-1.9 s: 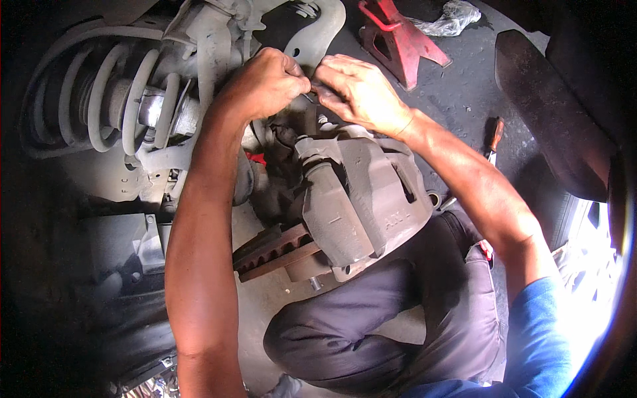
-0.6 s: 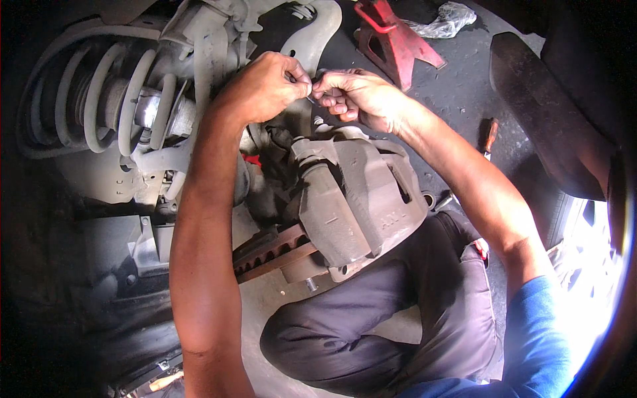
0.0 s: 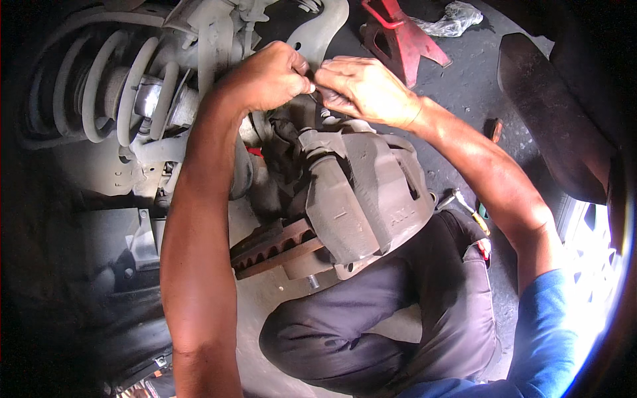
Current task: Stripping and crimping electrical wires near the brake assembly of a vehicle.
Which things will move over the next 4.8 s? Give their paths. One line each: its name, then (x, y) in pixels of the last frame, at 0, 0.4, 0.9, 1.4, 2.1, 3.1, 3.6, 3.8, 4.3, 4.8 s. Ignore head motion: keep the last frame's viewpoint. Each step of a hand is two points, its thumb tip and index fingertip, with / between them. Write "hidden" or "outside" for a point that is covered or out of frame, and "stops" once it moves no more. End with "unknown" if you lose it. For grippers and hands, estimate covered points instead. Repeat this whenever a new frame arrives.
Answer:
right hand: (324, 101)/(323, 84) (335, 99)/(337, 81) (330, 93)/(333, 89) (332, 90)/(334, 93) (329, 89)/(332, 95) (328, 84)/(326, 95) (327, 84)/(324, 95) (326, 86)/(322, 96) (325, 85)/(326, 95) (325, 84)/(324, 85)

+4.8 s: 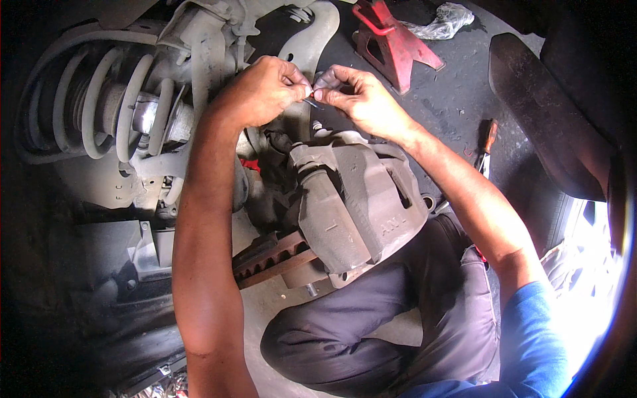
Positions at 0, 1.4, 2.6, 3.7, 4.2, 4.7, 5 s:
left hand: (307, 91)/(302, 89) (311, 88)/(300, 76) (300, 90)/(293, 86) (298, 87)/(294, 81) (302, 86)/(297, 82) (305, 99)/(301, 91) (308, 91)/(304, 89)
right hand: (318, 94)/(318, 94) (321, 82)/(316, 84) (317, 93)/(315, 81) (319, 90)/(317, 79) (318, 89)/(318, 78) (327, 111)/(321, 97) (327, 88)/(325, 87)

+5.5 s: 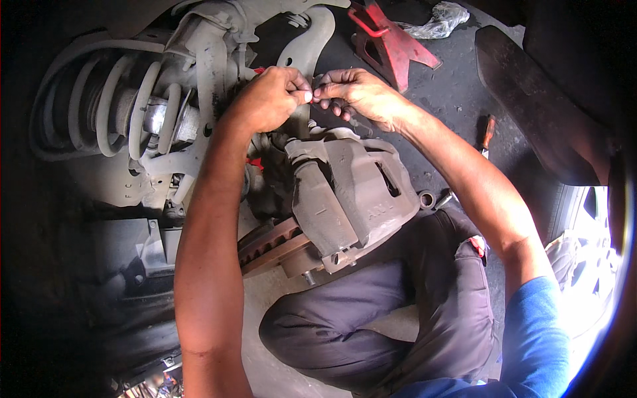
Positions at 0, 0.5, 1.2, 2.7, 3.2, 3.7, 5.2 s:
right hand: (317, 92)/(316, 100) (321, 109)/(321, 96) (322, 89)/(317, 99) (328, 105)/(331, 83) (333, 97)/(340, 102) (337, 95)/(322, 75) (324, 90)/(326, 82)

